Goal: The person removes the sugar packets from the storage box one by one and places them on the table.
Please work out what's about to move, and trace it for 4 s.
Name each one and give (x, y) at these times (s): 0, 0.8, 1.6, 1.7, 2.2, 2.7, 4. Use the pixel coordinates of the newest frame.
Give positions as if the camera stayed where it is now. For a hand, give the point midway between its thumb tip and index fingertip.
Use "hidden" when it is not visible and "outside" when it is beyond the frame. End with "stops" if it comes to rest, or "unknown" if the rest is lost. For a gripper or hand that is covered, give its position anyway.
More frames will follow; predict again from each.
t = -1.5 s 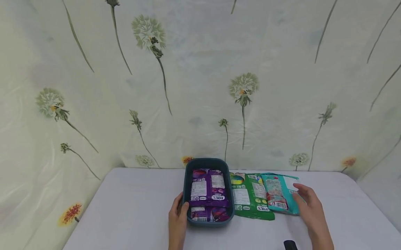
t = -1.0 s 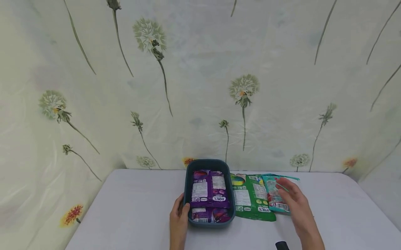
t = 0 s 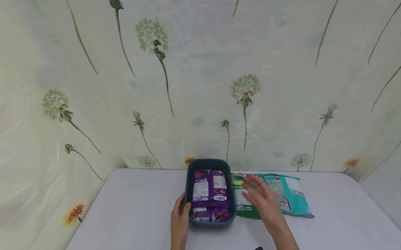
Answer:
right hand: (255, 177) (241, 180) (227, 183) (224, 183) (222, 185) (224, 182) (222, 180)

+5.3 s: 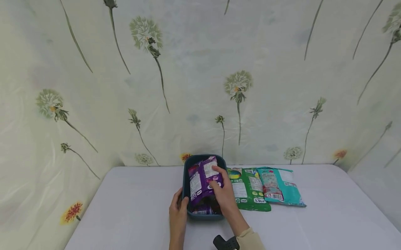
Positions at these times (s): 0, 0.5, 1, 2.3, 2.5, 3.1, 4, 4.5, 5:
purple Fox's candy packet: (205, 180) (207, 182) (208, 184) (220, 190) (221, 191) (226, 197) (232, 201) (237, 203) (240, 204)
right hand: (219, 171) (222, 174) (223, 175) (237, 183) (239, 184) (244, 189) (251, 194) (256, 196) (259, 199)

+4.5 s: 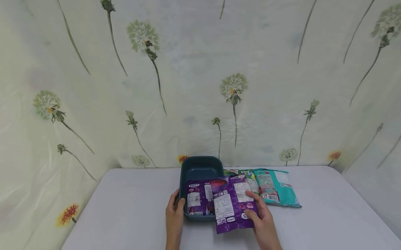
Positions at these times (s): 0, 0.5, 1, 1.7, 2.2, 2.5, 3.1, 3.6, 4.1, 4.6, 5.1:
purple Fox's candy packet: (233, 203) (236, 205) (241, 209) (243, 212) (250, 216) (252, 222) (250, 225) stops
right hand: (252, 196) (255, 200) (261, 206) (264, 210) (269, 213) (269, 216) (269, 221) (265, 224) (264, 225) (269, 219) (261, 207)

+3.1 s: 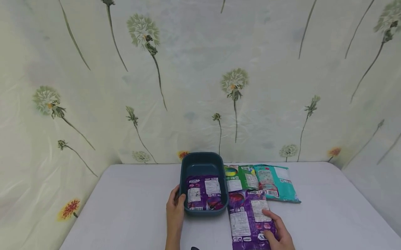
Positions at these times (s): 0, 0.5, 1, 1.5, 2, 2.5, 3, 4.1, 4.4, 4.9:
right hand: (269, 217) (264, 219) (264, 221) (269, 214) (261, 203) (247, 191) (234, 188) (226, 184) (221, 181) (218, 179)

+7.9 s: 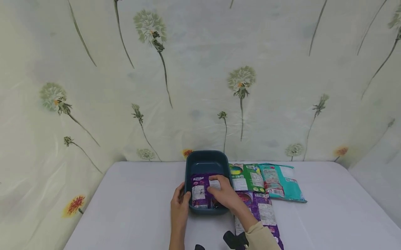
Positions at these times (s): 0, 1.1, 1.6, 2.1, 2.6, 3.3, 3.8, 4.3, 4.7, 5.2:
right hand: (216, 181) (217, 180) (217, 182) (216, 181) (214, 180) (214, 179) (215, 179) (219, 175) (223, 173) (227, 174)

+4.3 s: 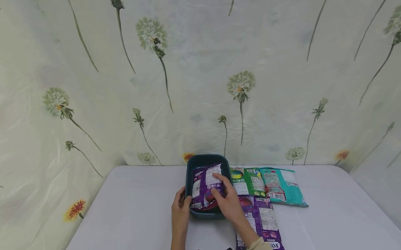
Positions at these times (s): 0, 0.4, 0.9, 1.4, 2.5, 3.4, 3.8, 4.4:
purple candy packet with red edge: (207, 187) (208, 188) (210, 190) (212, 191) (219, 194) (226, 195) (229, 196) (235, 197)
right hand: (219, 179) (223, 177) (227, 178) (228, 179) (237, 181) (243, 183) (247, 184) (253, 185)

